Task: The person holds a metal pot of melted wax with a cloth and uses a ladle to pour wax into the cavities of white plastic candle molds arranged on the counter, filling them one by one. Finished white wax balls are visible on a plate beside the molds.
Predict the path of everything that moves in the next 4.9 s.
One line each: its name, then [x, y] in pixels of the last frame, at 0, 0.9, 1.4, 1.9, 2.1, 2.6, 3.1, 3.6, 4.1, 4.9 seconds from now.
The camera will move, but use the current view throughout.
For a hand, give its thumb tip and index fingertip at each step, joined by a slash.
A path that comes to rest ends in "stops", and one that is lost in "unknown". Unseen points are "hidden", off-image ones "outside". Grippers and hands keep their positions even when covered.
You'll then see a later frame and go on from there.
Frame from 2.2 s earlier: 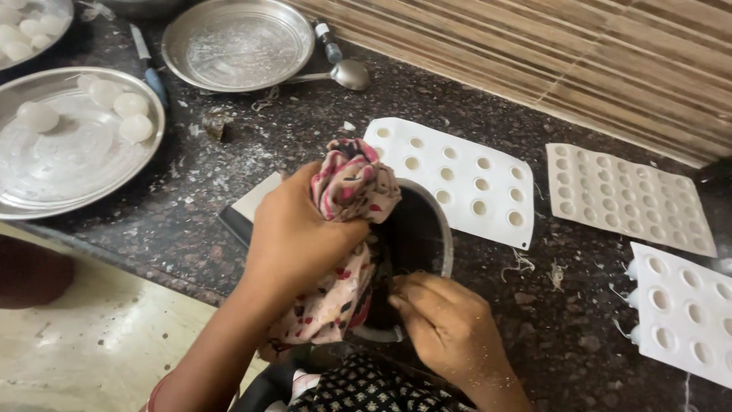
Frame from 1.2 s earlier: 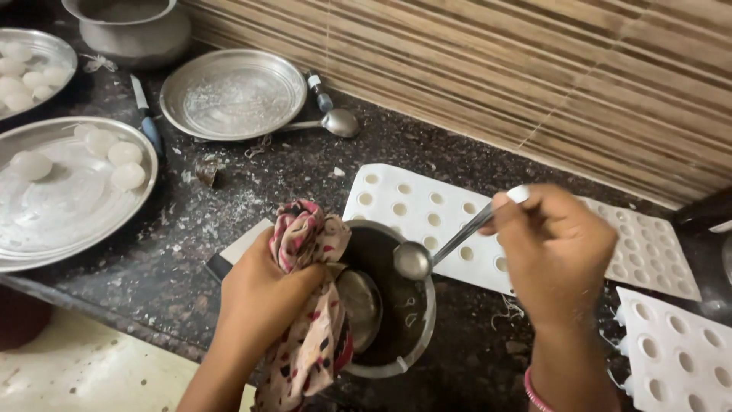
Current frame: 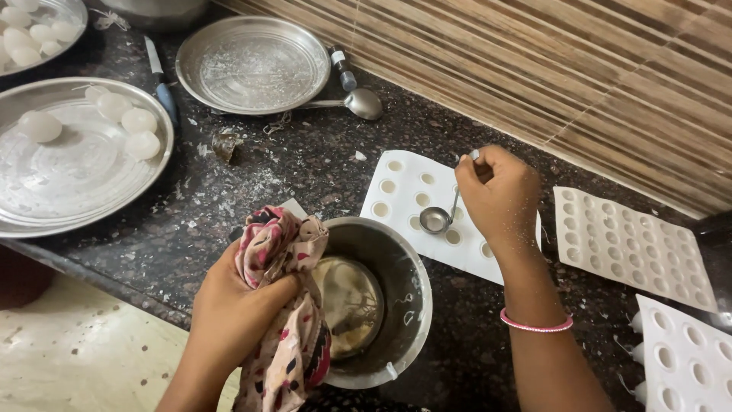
steel pot of melted wax: [349, 303] [349, 305] [347, 305] [342, 303] [337, 299] stops
pink patterned cloth: [292, 303] [294, 306] [291, 303] [280, 285] [265, 270] [254, 270] [262, 271] [263, 272] [261, 269] [255, 266]
small steel ladle: [440, 219] [436, 223] [484, 200] [552, 211] [549, 212] [521, 205] [517, 202] [515, 201] [546, 204] [548, 213]
left hand: [294, 276]/[279, 243] [298, 277]/[279, 244] [296, 279]/[276, 247] [284, 285]/[275, 243] [276, 288]/[267, 241] [267, 290]/[257, 246] [269, 289]/[260, 245] [272, 292]/[262, 248] [270, 289]/[260, 246] [265, 288]/[257, 244]
right hand: [464, 158]/[472, 174] [443, 165]/[454, 178] [545, 137]/[541, 153] [626, 152]/[619, 168] [611, 157]/[610, 168] [553, 147]/[555, 157] [525, 140]/[534, 155] [516, 143]/[525, 153] [591, 142]/[591, 152] [547, 154]/[557, 164]

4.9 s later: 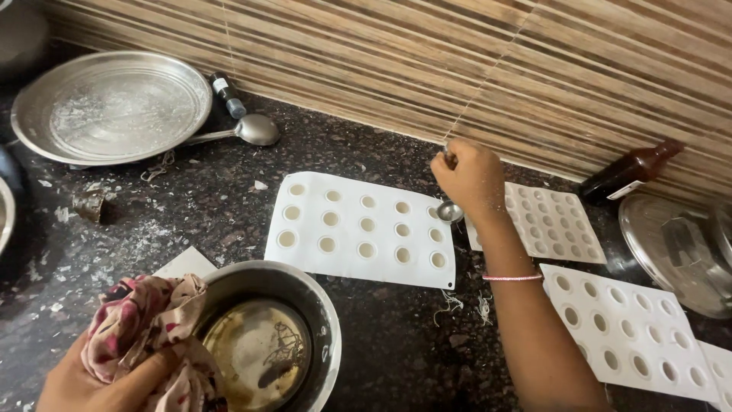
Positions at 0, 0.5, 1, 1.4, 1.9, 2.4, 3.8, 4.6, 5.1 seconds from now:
steel pot of melted wax: [257, 341] [258, 343] [261, 351] [265, 355] [265, 352] [265, 351] [267, 364] [292, 380] [327, 393]
pink patterned cloth: [154, 332] [159, 335] [167, 335] [187, 337] [190, 361] [192, 363] [197, 375] [233, 380] [281, 353]
small steel ladle: [451, 211] [450, 213] [466, 231] [456, 241] [443, 239] [460, 241] hidden [380, 333] [334, 409]
left hand: [171, 355]/[155, 306] [176, 352]/[156, 304] [181, 350]/[166, 305] [184, 346]/[169, 315] [185, 345]/[173, 309] [185, 346]/[175, 310] [197, 349]/[187, 314] [253, 352]/[213, 296] [294, 361]/[265, 310]
right hand: [439, 157]/[449, 164] [438, 160]/[446, 166] [473, 174]/[479, 184] [445, 186]/[458, 192] [417, 187]/[429, 192] [461, 188]/[472, 195] [347, 208]/[356, 207] [479, 322]/[478, 323] outside

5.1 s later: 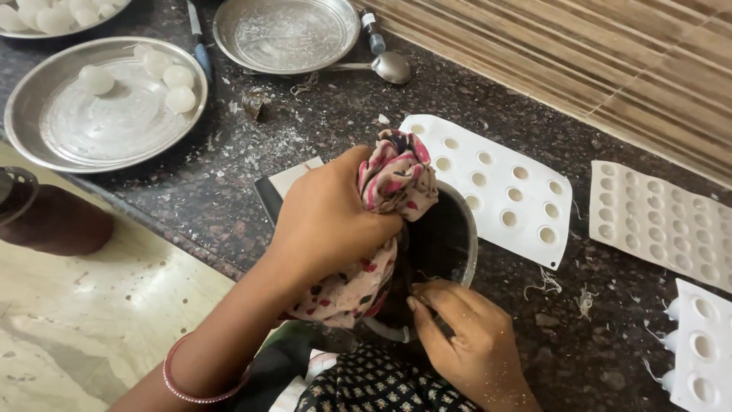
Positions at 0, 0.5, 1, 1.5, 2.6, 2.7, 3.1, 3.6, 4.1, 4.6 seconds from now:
steel pot of melted wax: [414, 257] [396, 242] [372, 228] [374, 223] [362, 223] [362, 222] [362, 221] [362, 222] [362, 223] [358, 230]
pink patterned cloth: [383, 212] [355, 228] [325, 209] [333, 213] [309, 192] [310, 192] [311, 190] [315, 204] [315, 207] [307, 215]
small steel ladle: [409, 286] [398, 256] [384, 230] [405, 192] [501, 124] [501, 125] [494, 128] [488, 130] [483, 129] [509, 145]
left hand: [394, 218]/[378, 175] [382, 208]/[356, 158] [339, 183]/[321, 150] [340, 179]/[323, 150] [310, 195]/[298, 162] [309, 195]/[299, 162] [310, 191]/[300, 161] [315, 187]/[309, 156] [315, 187]/[309, 157] [317, 189]/[303, 162]
right hand: [416, 305]/[422, 293] [424, 262]/[437, 257] [429, 203]/[434, 213] [471, 139]/[471, 145] [553, 64]/[555, 79] [549, 65]/[552, 81] [523, 72]/[530, 88] [507, 77]/[517, 92] [496, 81]/[504, 93] [570, 94]/[568, 106]

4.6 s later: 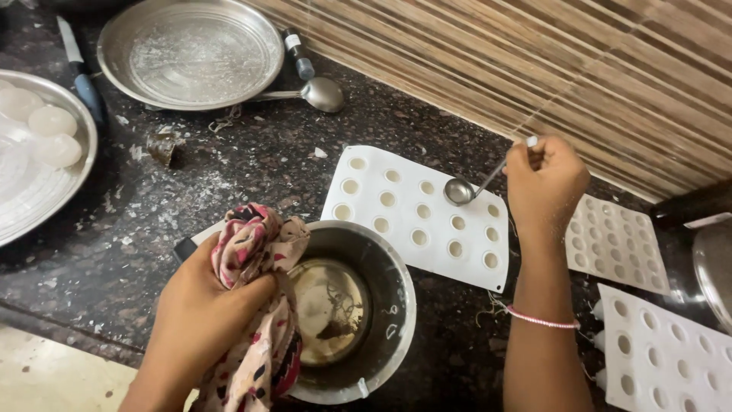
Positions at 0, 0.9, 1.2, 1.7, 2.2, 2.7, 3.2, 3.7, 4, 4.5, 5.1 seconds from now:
steel pot of melted wax: [329, 311] [337, 302] [339, 296] [342, 295] [337, 297] [337, 299] [337, 301] [338, 303] [338, 302] [341, 300] [339, 296]
pink patterned cloth: [269, 303] [273, 274] [277, 274] [283, 272] [289, 272] [288, 273] [288, 274] [295, 276] [295, 272] stops
small steel ladle: [468, 191] [437, 189] [378, 164] [359, 157] [350, 161] [346, 164] [344, 166] [340, 170] [341, 170] [368, 145] [356, 137]
left hand: [278, 274]/[257, 238] [280, 275]/[258, 243] [285, 273]/[262, 239] [285, 276]/[268, 242] [290, 273]/[269, 241] [292, 269]/[275, 238] [290, 275]/[274, 240] [295, 274]/[276, 241] [293, 279]/[278, 254] [295, 276]/[278, 243] [294, 272]/[277, 241]
right hand: [520, 143]/[520, 154] [488, 142]/[490, 154] [416, 119]/[419, 133] [377, 119]/[387, 128] [361, 137]/[371, 134] [356, 148]/[365, 147] [353, 159]/[363, 156] [348, 169]/[357, 167] [351, 169]/[360, 165] [394, 104]/[401, 112] [364, 117]/[376, 119]

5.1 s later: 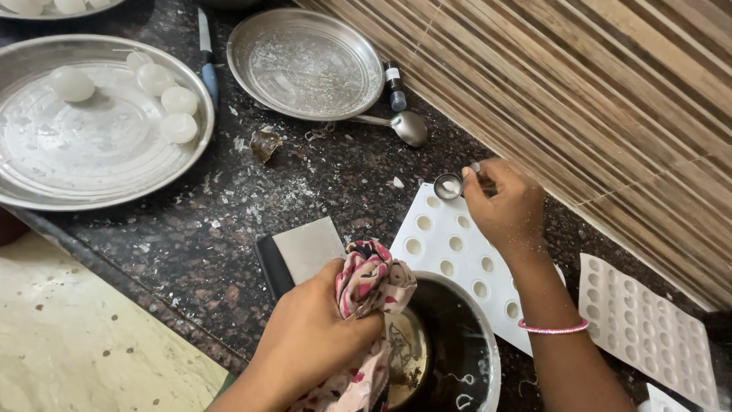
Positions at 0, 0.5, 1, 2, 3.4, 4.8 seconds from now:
steel pot of melted wax: [419, 351] [414, 354] [415, 360] [419, 367] [428, 383] outside
pink patterned cloth: [375, 307] [373, 309] [374, 311] [373, 315] [370, 339] [393, 392]
small steel ladle: [453, 185] [442, 191] [446, 197] [453, 201] [498, 255] [451, 257]
left hand: [381, 314]/[361, 273] [378, 319]/[361, 279] [379, 319]/[359, 281] [383, 321]/[359, 278] [389, 342]/[369, 292] [409, 399]/[380, 336]
right hand: [467, 169]/[479, 174] [452, 197]/[462, 197] [462, 229]/[471, 232] [468, 252]/[474, 253] [557, 281]/[544, 284] [509, 291]/[496, 292]

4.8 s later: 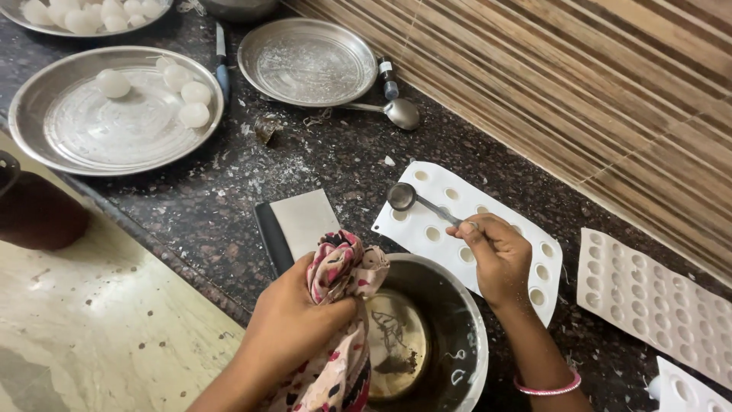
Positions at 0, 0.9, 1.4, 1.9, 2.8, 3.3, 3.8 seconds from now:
steel pot of melted wax: [403, 339] [412, 351] [413, 355] [416, 355] [440, 346] [426, 326] [331, 205]
pink patterned cloth: [345, 300] [355, 331] [354, 337] [356, 335] [366, 344] [357, 323] [251, 237]
small steel ladle: [412, 198] [422, 211] [424, 216] [425, 217] [535, 199] [416, 311] [341, 250]
left hand: [355, 300]/[338, 258] [366, 311]/[345, 270] [366, 315]/[345, 269] [370, 314]/[350, 272] [379, 312]/[359, 273] [382, 301]/[368, 258] [254, 182]/[249, 144]
right hand: [466, 224]/[456, 229] [472, 281]/[466, 281] [469, 300]/[469, 292] [464, 313]/[466, 303] [584, 263]/[558, 270] [464, 338]/[473, 325] [487, 313]/[480, 310]

